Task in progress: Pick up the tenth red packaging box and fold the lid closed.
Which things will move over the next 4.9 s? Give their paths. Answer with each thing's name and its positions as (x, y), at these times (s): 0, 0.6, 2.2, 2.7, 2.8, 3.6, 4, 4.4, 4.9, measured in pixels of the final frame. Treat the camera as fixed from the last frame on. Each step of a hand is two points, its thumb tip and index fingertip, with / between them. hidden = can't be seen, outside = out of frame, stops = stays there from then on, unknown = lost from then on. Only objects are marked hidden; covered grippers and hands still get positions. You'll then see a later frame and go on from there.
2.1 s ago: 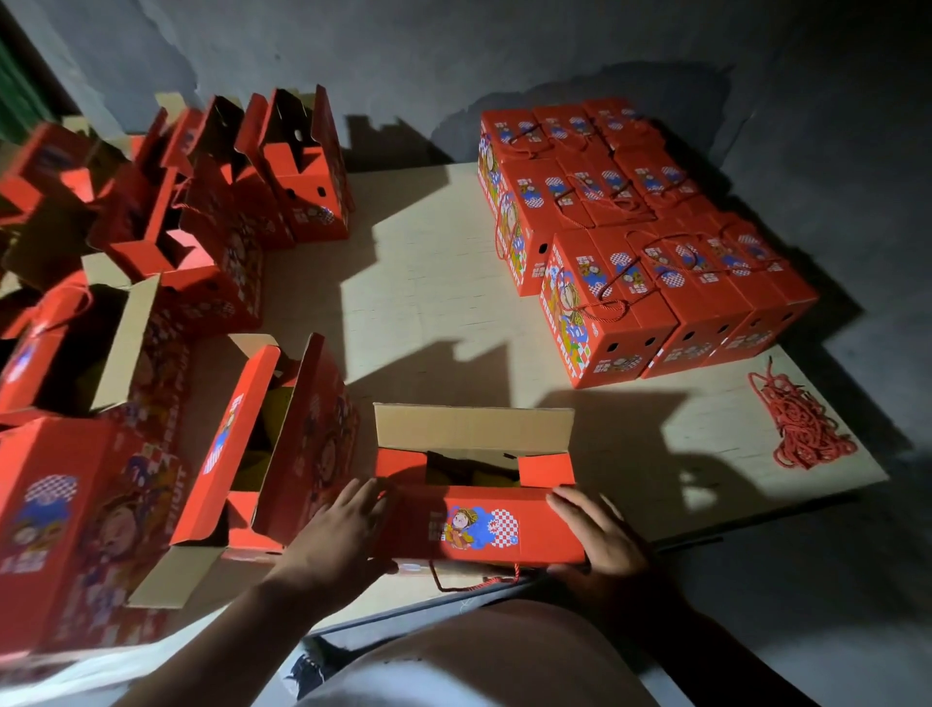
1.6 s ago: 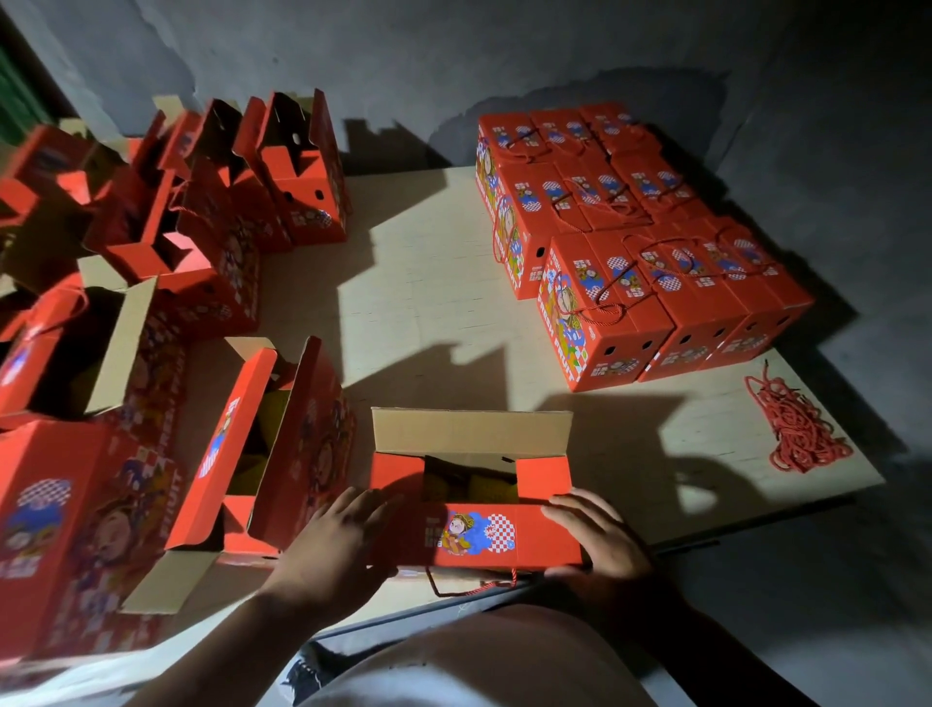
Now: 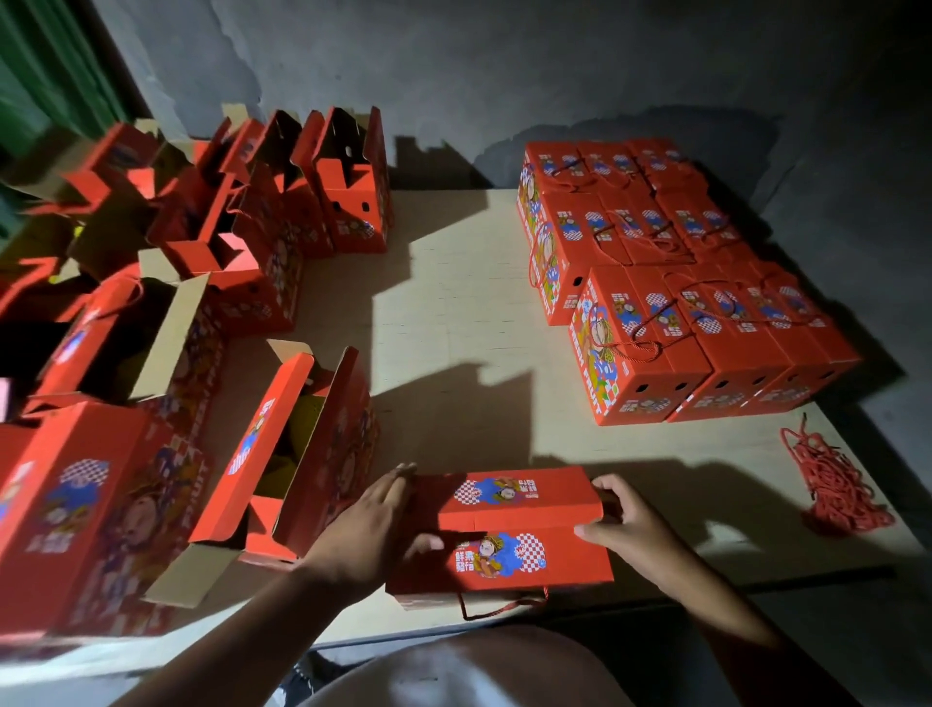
red fruit gift box with rope handles: (499, 535) (499, 537) (486, 536) (502, 561) (505, 565) (644, 496) (710, 464) (719, 453) (725, 442)
left hand: (440, 539)/(412, 463) (439, 522)/(462, 463) (448, 518)/(428, 542) (437, 515)/(424, 517) (437, 515)/(424, 512) (631, 437)/(615, 437) (742, 421)/(725, 426) (747, 403)/(726, 414) (612, 381)/(582, 358)
right hand: (577, 532)/(587, 501) (569, 515)/(552, 467) (497, 469)/(524, 456) (491, 492)/(486, 462) (505, 514)/(487, 483) (704, 394)/(693, 396) (820, 361)/(811, 362) (839, 368)/(833, 356) (711, 410)/(697, 386)

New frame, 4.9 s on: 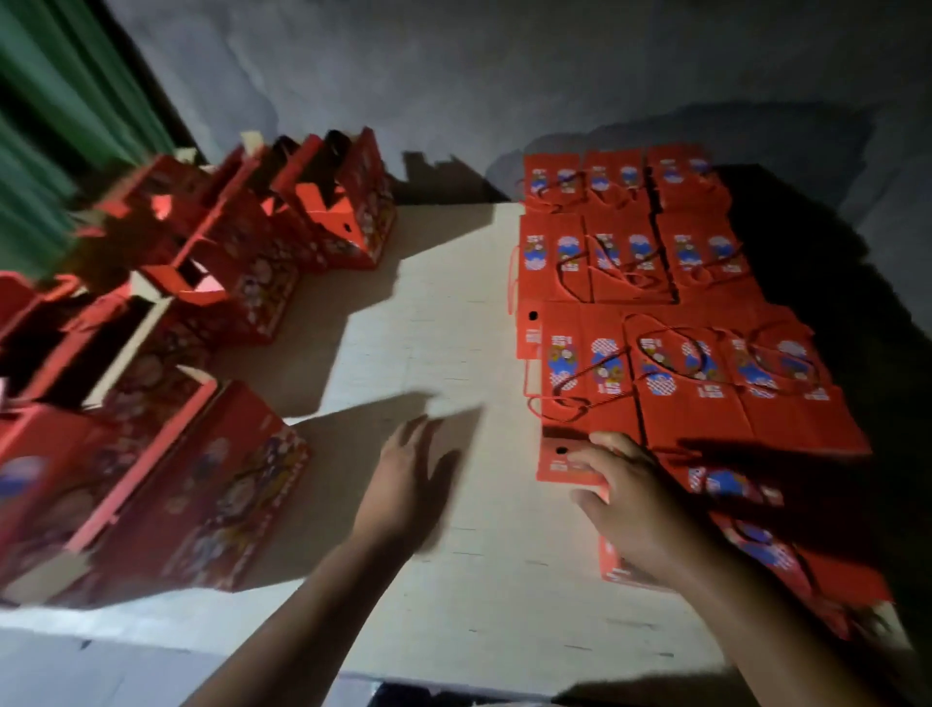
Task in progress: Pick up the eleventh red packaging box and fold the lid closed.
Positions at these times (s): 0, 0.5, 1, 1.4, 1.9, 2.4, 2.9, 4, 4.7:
red fruit gift box with rope handles: (189, 488) (236, 484) (252, 483) (286, 487) (336, 530) (329, 533) (330, 533) (342, 523) (339, 525)
left hand: (455, 451)/(440, 418) (160, 488)/(141, 460) (164, 503)/(155, 520) (163, 567)/(180, 516) (136, 580)/(170, 573) (121, 529)/(126, 546) (107, 532)/(116, 538) (122, 523)/(113, 462) (141, 531)/(120, 460)
right hand: (578, 499)/(572, 466) (413, 547)/(404, 520) (366, 503)/(355, 485) (333, 453)/(332, 448) (312, 489)/(323, 487) (275, 518)/(276, 497) (205, 541)/(248, 549) (259, 506)/(244, 462) (263, 498)/(239, 461)

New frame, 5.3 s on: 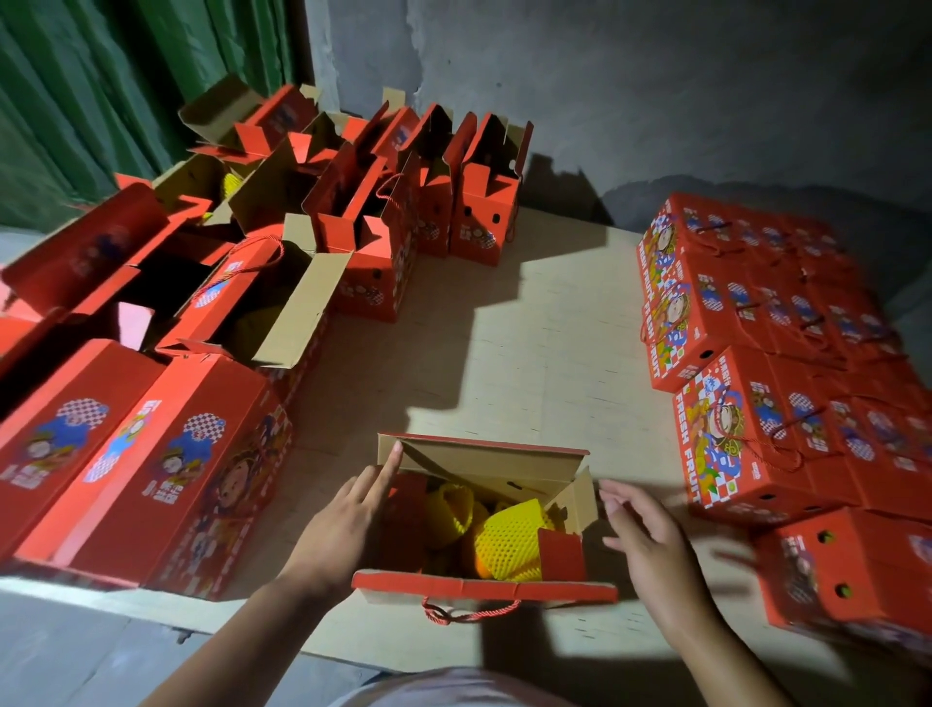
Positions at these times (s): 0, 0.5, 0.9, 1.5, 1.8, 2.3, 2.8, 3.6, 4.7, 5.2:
red fruit gift box with rope handles: (481, 528) (478, 533) (481, 542) (475, 546) (478, 543) stops
left hand: (389, 529)/(389, 442) (398, 530)/(389, 444) (388, 546)/(378, 459) (359, 564)/(395, 506) (417, 611)/(416, 527) (416, 599)/(422, 513) (418, 606)/(408, 520) (386, 556)/(405, 538) (410, 529)/(391, 471) (456, 521)/(448, 450)
right hand: (613, 503)/(600, 485) (587, 517)/(552, 504) (584, 505)/(563, 506) (542, 516)/(550, 509) (540, 541)/(549, 533) (531, 608)/(546, 524) (534, 604)/(550, 528) (562, 562)/(564, 543) (553, 537)/(573, 490) (533, 525)/(525, 464)

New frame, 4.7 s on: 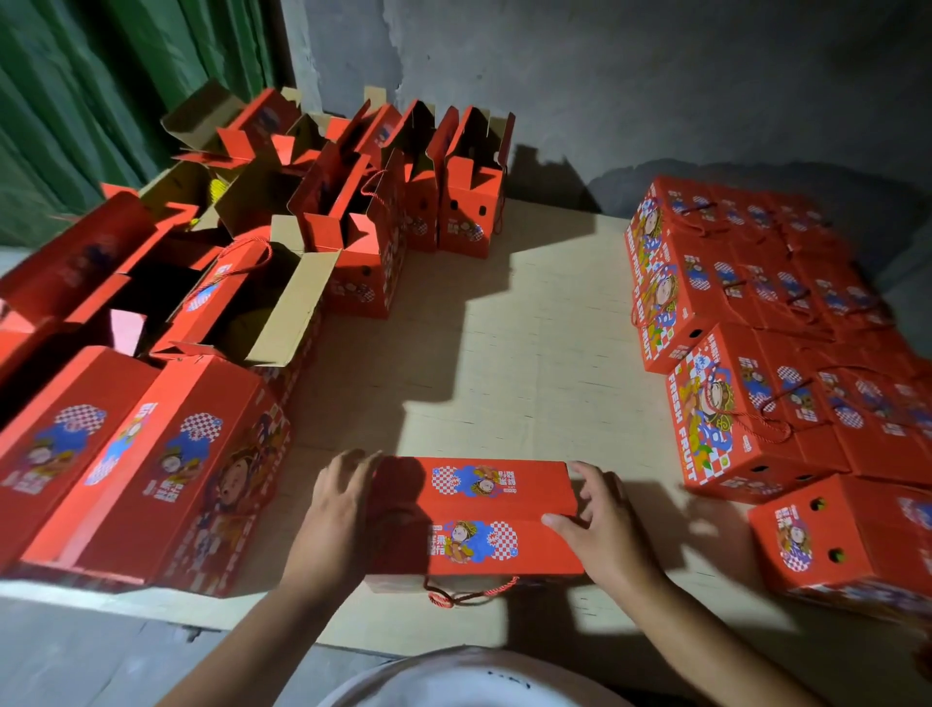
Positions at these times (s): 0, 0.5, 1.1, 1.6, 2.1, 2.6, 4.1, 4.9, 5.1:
red fruit gift box with rope handles: (473, 522) (475, 519) (472, 519) (467, 521) (466, 522) (470, 518) (596, 482) hidden hidden
left hand: (407, 515)/(386, 459) (452, 505)/(442, 437) (445, 508)/(458, 447) (445, 498)/(452, 450) (436, 486)/(431, 437) (385, 499)/(361, 535) (549, 476)/(547, 447) unknown
right hand: (549, 517)/(566, 470) (528, 506)/(518, 447) (518, 507)/(516, 450) (504, 578)/(520, 455) (464, 544)/(463, 492) (463, 452)/(469, 431) (575, 599)/(584, 519) unknown

